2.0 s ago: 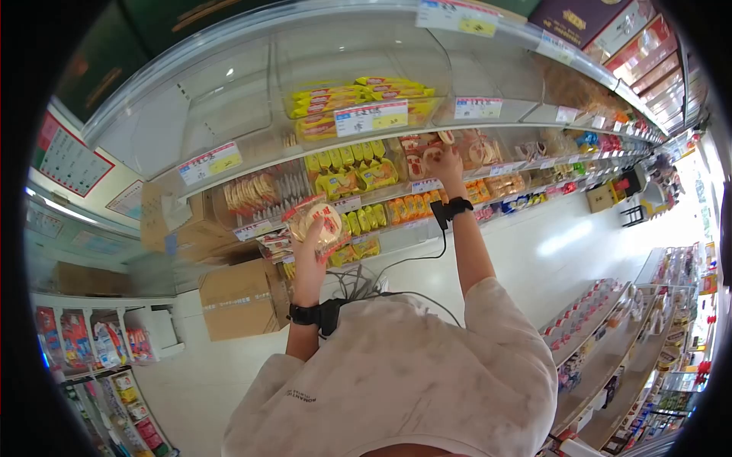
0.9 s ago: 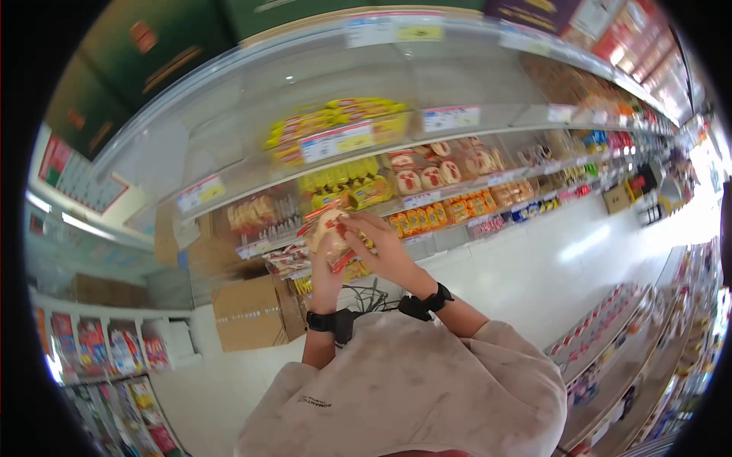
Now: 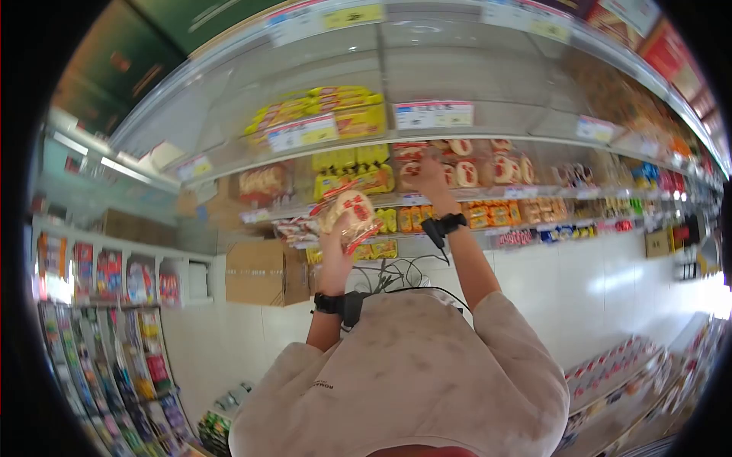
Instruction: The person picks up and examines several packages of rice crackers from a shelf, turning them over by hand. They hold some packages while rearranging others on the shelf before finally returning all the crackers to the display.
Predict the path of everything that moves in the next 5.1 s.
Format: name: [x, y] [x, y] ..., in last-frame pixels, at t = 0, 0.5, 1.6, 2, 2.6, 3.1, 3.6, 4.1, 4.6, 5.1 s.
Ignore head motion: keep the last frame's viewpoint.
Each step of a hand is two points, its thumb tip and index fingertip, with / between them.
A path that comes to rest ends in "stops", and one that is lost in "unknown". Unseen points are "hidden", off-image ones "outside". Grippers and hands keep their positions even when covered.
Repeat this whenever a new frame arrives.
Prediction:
stack of round rice cracker packets: [350, 217] [353, 213] [311, 224] [286, 217] [329, 211] [361, 204] [351, 212] [320, 217] [288, 223] [276, 230]
round rice cracker packet: [412, 174] [391, 194] [305, 222] [291, 216] [332, 209] [363, 205] [348, 210] hidden hidden hidden
round rice cracker packet: hidden hidden hidden hidden [444, 171] [436, 182] [371, 200] [317, 213] [287, 219] [275, 226]
round rice cracker packet: hidden hidden hidden hidden hidden hidden hidden hidden [431, 147] [376, 175]
left hand: [342, 218]/[344, 206] [346, 216]/[349, 204] [311, 221]/[305, 209] [286, 215]/[287, 204] [331, 220]/[326, 191] [361, 196]/[360, 190] [349, 199]/[354, 193] [317, 214]/[321, 200] [289, 231]/[286, 208] [263, 224]/[276, 216]
right hand: [405, 176]/[422, 152] [403, 188]/[403, 163] [308, 225]/[314, 209] [390, 171]/[391, 163] [440, 175]/[445, 162] [444, 204]/[438, 197] [380, 212]/[378, 199] [317, 226]/[318, 186] [422, 148]/[443, 131] [392, 191]/[381, 171]

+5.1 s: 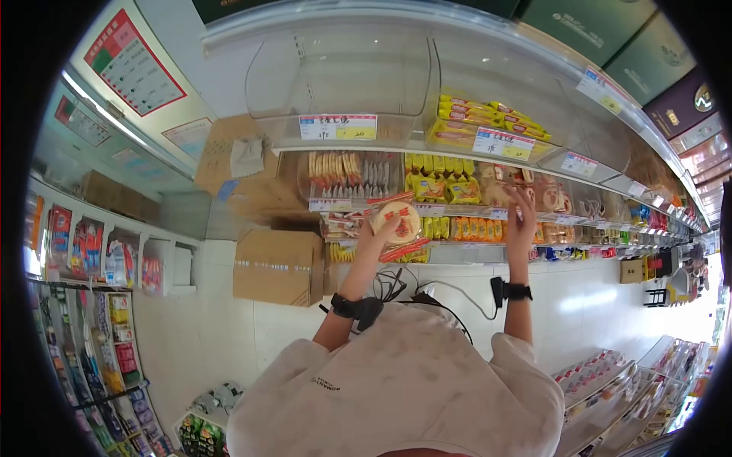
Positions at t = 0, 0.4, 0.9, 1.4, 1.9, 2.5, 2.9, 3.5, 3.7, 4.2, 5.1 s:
stack of round rice cracker packets: [398, 227] [424, 220] [464, 217] [479, 220] [467, 214] [364, 189] [345, 178] [351, 173] [361, 167] [363, 162] [355, 164]
round rice cracker packet: [398, 223] [424, 218] hidden hidden hidden hidden hidden hidden hidden hidden hidden
round rice cracker packet: [504, 192] [473, 205] [471, 215] [484, 223] [474, 223] [364, 191] [345, 179] [347, 173] [354, 167] hidden hidden
left hand: [392, 218]/[389, 211] [423, 214]/[414, 205] [457, 214]/[434, 203] [490, 229]/[447, 188] [482, 233]/[447, 192] [360, 191]/[364, 177] [338, 170]/[351, 169] [325, 159]/[342, 161] [337, 164]/[339, 162] [357, 173]/[350, 176] [345, 171]/[340, 175]
right hand: [515, 208]/[513, 190] [481, 227]/[486, 208] [485, 233]/[490, 202] [496, 233]/[496, 205] [480, 230]/[469, 210] [367, 202]/[392, 166] [347, 190]/[380, 154] [341, 182]/[368, 149] [349, 175]/[377, 141] [349, 169]/[365, 138] [350, 170]/[370, 138]

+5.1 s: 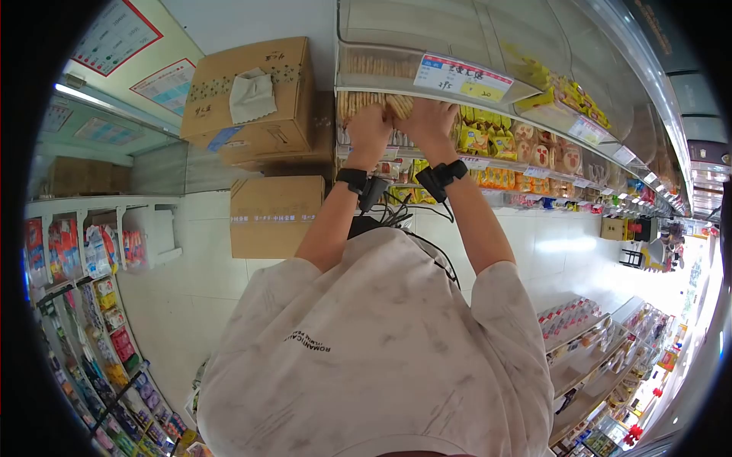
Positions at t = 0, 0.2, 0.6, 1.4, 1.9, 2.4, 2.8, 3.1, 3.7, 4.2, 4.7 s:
stack of round rice cracker packets: [401, 107] [402, 107] [434, 108] [465, 127] [465, 130] [428, 110] [411, 107] [409, 107] [406, 110] [407, 113] [412, 114]
left hand: [389, 114]/[381, 119] [391, 109]/[384, 107] [407, 127]/[408, 125] [435, 122]/[423, 114] [417, 115]/[406, 100] [389, 113]/[384, 102] [396, 113]/[385, 103] [396, 111]/[388, 101] [399, 106]/[391, 97] [406, 120]/[401, 103] [404, 112]/[398, 99]
right hand: [395, 114]/[422, 80] [393, 114]/[420, 81] [419, 111]/[440, 88] [455, 136]/[486, 104] [451, 143]/[494, 113] [414, 116]/[451, 87] [405, 114]/[431, 84] [398, 110]/[421, 83] [400, 97]/[414, 78] [409, 108]/[411, 94] [412, 116]/[422, 92]

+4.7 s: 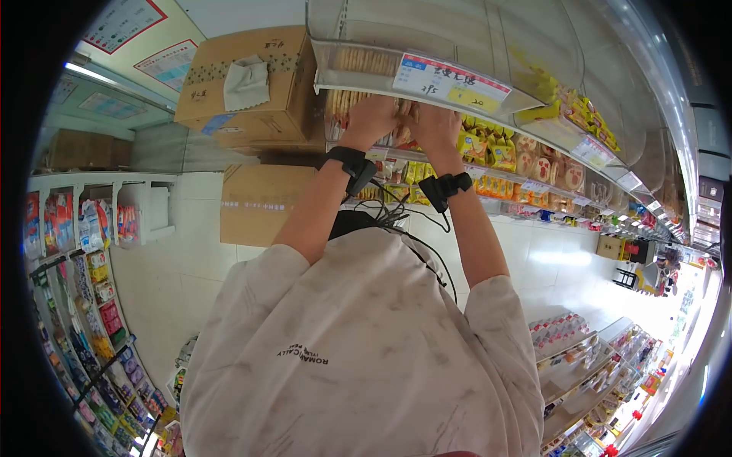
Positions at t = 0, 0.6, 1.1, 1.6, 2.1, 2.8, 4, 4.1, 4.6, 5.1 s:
stack of round rice cracker packets: [407, 114] [405, 114] [408, 114] [413, 113] [414, 112] [429, 121] stops
round rice cracker packet: hidden hidden hidden hidden hidden [453, 126] [517, 149] [513, 147] [509, 150] [506, 150]
left hand: [399, 111]/[395, 98] [398, 104]/[391, 97] [404, 115]/[407, 100] [406, 124]/[404, 101] [383, 125]/[392, 104] [409, 131]/[410, 125] [370, 122]/[358, 127] [372, 122]/[361, 123] [365, 120]/[350, 123] [396, 132]/[390, 126]
right hand: [407, 116]/[420, 92] [403, 123]/[409, 95] [415, 118]/[416, 102] [417, 126]/[422, 98] [423, 118]/[436, 94] [457, 98]/[466, 90] [522, 165]/[523, 162] [520, 162]/[520, 160] [516, 166]/[515, 165] [513, 167]/[513, 166]

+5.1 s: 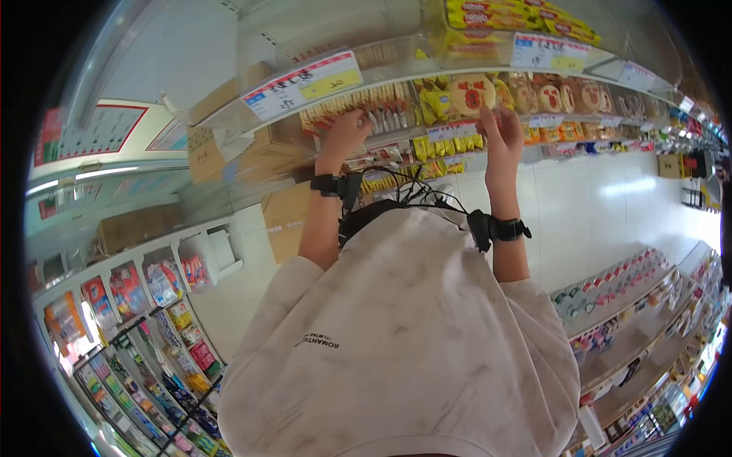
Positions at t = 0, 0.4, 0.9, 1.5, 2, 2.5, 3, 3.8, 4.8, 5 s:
round rice cracker packet: [471, 95] [480, 99] [485, 105] [483, 117] [490, 124] [525, 119] [490, 138] [484, 131] [509, 141] hidden
round rice cracker packet: hidden hidden hidden hidden hidden hidden hidden [545, 93] [522, 146] [525, 154]
left hand: [369, 121]/[365, 117] [380, 121]/[374, 126] [390, 111]/[385, 114] [402, 118]/[400, 112] [401, 115]/[400, 110] [376, 113]/[367, 113] [497, 136]/[488, 133] [486, 121]/[483, 106] [521, 133]/[516, 116] [527, 141]/[520, 124]
right hand: [486, 111]/[489, 109] [491, 115]/[494, 114] [495, 121]/[499, 119] [493, 132]/[495, 131] [500, 142]/[502, 140] [537, 138]/[538, 129] [509, 160]/[508, 148] [543, 104]/[545, 77] [524, 149]/[536, 122] [543, 151]/[545, 123]

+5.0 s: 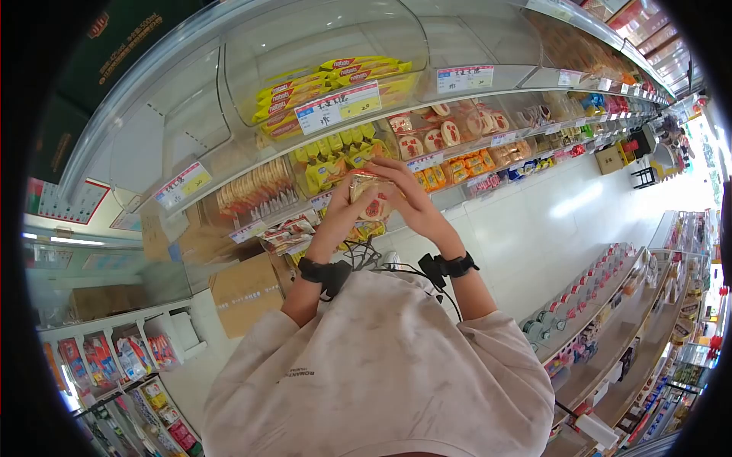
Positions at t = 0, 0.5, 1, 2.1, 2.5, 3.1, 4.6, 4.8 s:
round rice cracker packet: [372, 199] [370, 207] [334, 196] hidden hidden hidden hidden hidden
round rice cracker packet: hidden hidden [455, 124] [350, 186] [332, 185] [307, 198] hidden hidden
round rice cracker packet: hidden hidden hidden hidden hidden [447, 117] [376, 192] [349, 208]
left hand: [372, 187]/[373, 174] [379, 208]/[376, 190] [344, 196]/[333, 174] [315, 179]/[346, 166] [329, 181]/[325, 172] [305, 196]/[295, 183] [369, 181]/[344, 157] [347, 195]/[327, 175]
right hand: [381, 191]/[379, 166] [389, 191]/[389, 188] [443, 132]/[446, 132] [360, 204]/[358, 180] [378, 176]/[381, 159] [438, 117]/[441, 103] [383, 194]/[382, 172] [356, 212]/[351, 185]

